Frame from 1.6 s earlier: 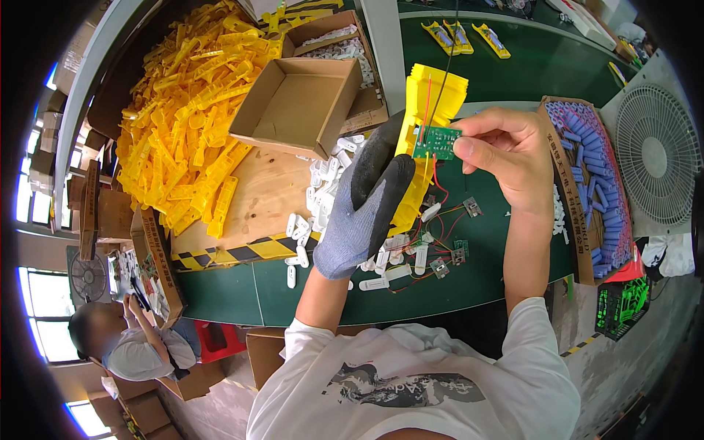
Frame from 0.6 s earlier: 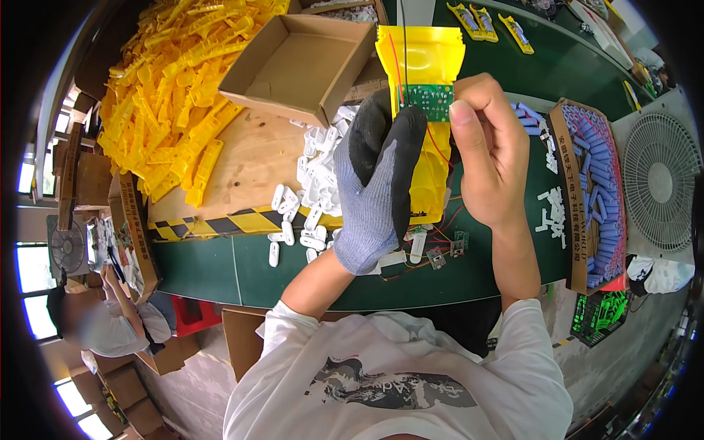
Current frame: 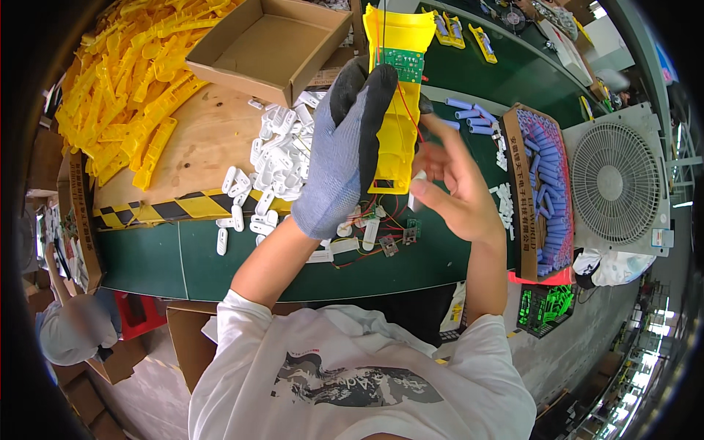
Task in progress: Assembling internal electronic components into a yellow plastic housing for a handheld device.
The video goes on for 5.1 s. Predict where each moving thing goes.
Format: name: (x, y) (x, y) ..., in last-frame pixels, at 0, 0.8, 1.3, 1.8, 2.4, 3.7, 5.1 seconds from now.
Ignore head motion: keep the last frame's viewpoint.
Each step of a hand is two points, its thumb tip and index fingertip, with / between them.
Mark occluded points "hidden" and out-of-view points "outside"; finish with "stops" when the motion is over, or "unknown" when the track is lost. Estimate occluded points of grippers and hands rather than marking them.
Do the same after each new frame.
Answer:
yellow plastic housing: (397, 101) (401, 112) (394, 105) (415, 145) (414, 161) (365, 89) (353, 92)
green circuit board with wires: (400, 65) (413, 81) (397, 77) (423, 123) (419, 127) (378, 60) (360, 69)
white wired light module: (417, 190) (402, 188) (411, 190) (420, 215) (404, 229) hidden hidden
small white plastic switch: hidden hidden hidden hidden hidden (370, 123) (394, 81)
left hand: (388, 72)/(398, 79) (410, 99)/(411, 89) (384, 97)/(398, 86) (408, 136)/(437, 131) (409, 132)/(422, 126) (360, 58)/(372, 39) (347, 70)/(354, 52)
right hand: (422, 171)/(409, 141) (398, 194)/(402, 167) (415, 203)/(426, 177) (405, 217)/(420, 167) (401, 242)/(403, 208) (365, 127)/(369, 115) (377, 91)/(366, 96)

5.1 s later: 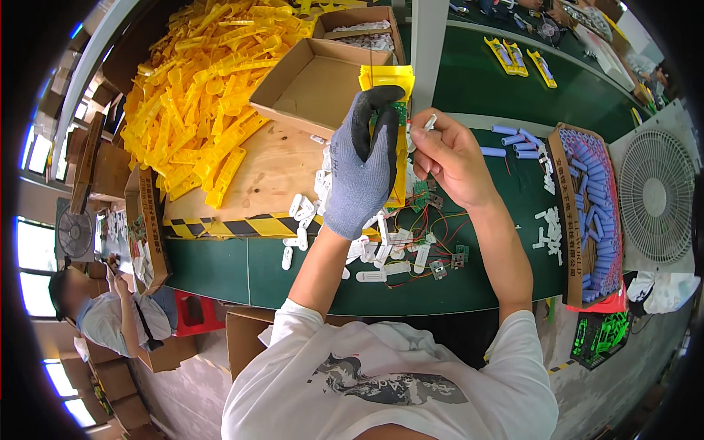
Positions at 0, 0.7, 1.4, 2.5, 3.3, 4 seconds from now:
yellow plastic housing: (396, 134) (401, 131) (409, 134) (440, 171) (481, 282) (459, 279)
green circuit board with wires: (400, 113) (409, 118) (413, 125) (447, 150) hidden hidden
left hand: (389, 116)/(393, 98) (397, 122)/(402, 104) (410, 133)/(406, 111) (439, 156)/(438, 123) (468, 296)/(481, 283) (441, 285)/(447, 276)
right hand: (416, 133)/(408, 137) (409, 134)/(409, 102) (419, 145)/(433, 97) (446, 226)/(474, 163) (478, 304)/(493, 278) (477, 295)/(479, 270)

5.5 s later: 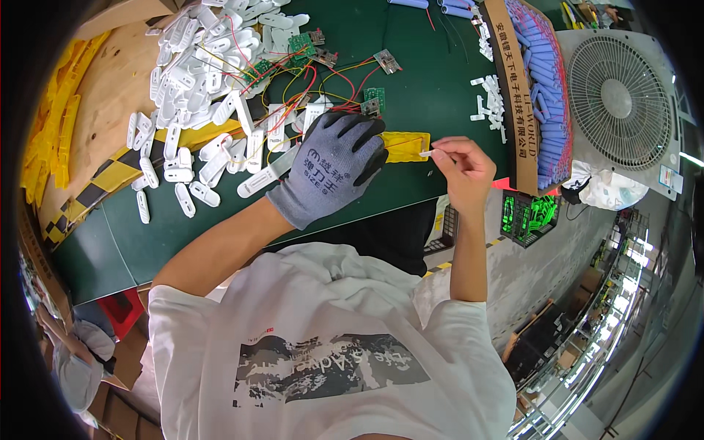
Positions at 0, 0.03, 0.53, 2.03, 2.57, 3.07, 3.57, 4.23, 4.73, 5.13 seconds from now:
yellow plastic housing: (392, 147) (391, 148) (394, 152) (366, 163) (373, 159) (387, 164) (382, 166) (370, 171) outside outside
small white plastic clip: (427, 153) (426, 153) (427, 160) (420, 166) (424, 167) hidden hidden hidden hidden hidden
blue cylindrical battery: hidden hidden hidden hidden (535, 113) (437, 167) (399, 167) (396, 174) outside outside
left hand: (376, 166)/(380, 142) (377, 166)/(380, 142) (378, 167)/(380, 145) (360, 173)/(369, 155) (366, 173)/(374, 155) (369, 169)/(375, 151) (365, 178)/(371, 164) (375, 231)/(396, 215) (377, 239)/(390, 223) (374, 256)/(381, 237)
right hand: (438, 150)/(440, 144) (437, 152)/(439, 145) (431, 162)/(437, 153) (465, 143)/(475, 137) (525, 116)/(531, 106) (440, 175)/(452, 158) (401, 175)/(404, 162) (407, 186)/(407, 168) outside outside

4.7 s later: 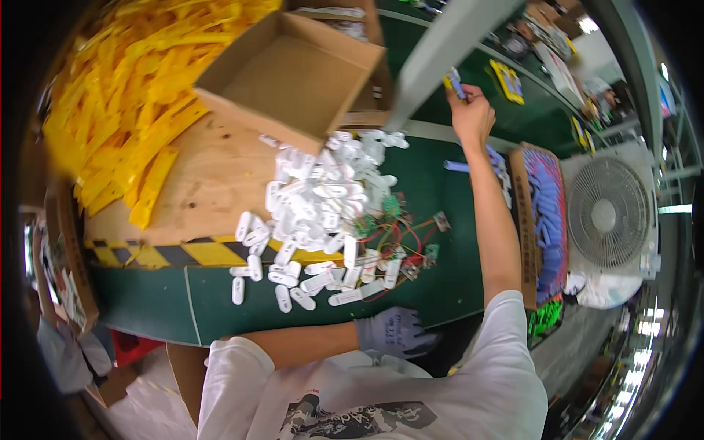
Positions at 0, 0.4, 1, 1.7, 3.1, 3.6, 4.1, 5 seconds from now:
yellow plastic housing: (453, 84) (445, 62) stops
blue cylindrical battery: (458, 86) (449, 63) stops
yellow plastic housing: (154, 187) (154, 187) (187, 192) (136, 217) (175, 226) (162, 224) (155, 223) (197, 212)
left hand: (420, 346)/(431, 335) (429, 356)/(438, 345) (173, 219)/(157, 199) (145, 248)/(140, 230) (185, 255)/(184, 235) (173, 258)/(169, 237) (176, 254)/(168, 241) (202, 246)/(188, 230)
right hand: (451, 91)/(463, 90) (426, 96)/(442, 81) (452, 267)/(457, 258) (561, 427)/(572, 421) unknown

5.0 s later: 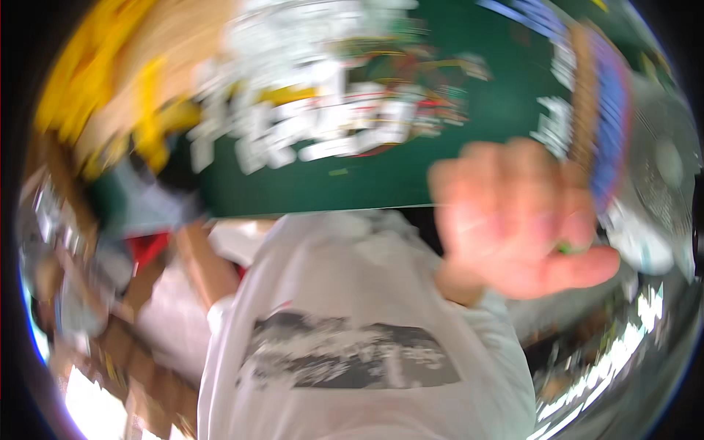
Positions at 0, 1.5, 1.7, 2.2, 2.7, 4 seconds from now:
yellow plastic housing: (151, 115) (290, 50) (355, 99) (421, 77) outside (481, 97)
white wired light module: hidden (427, 152) (427, 128) hidden hidden (388, 162)
left hand: (162, 146)/(146, 137) (353, 93)/(354, 46) (403, 149)/(419, 107) (448, 131)/(439, 62) (455, 36)/outside (475, 124)/(488, 49)
right hand: (604, 262)/(568, 217) (468, 155)/(457, 144) (442, 137)/(443, 128) (507, 140)/(476, 106) (461, 125)/(479, 110) (508, 120)/(494, 136)

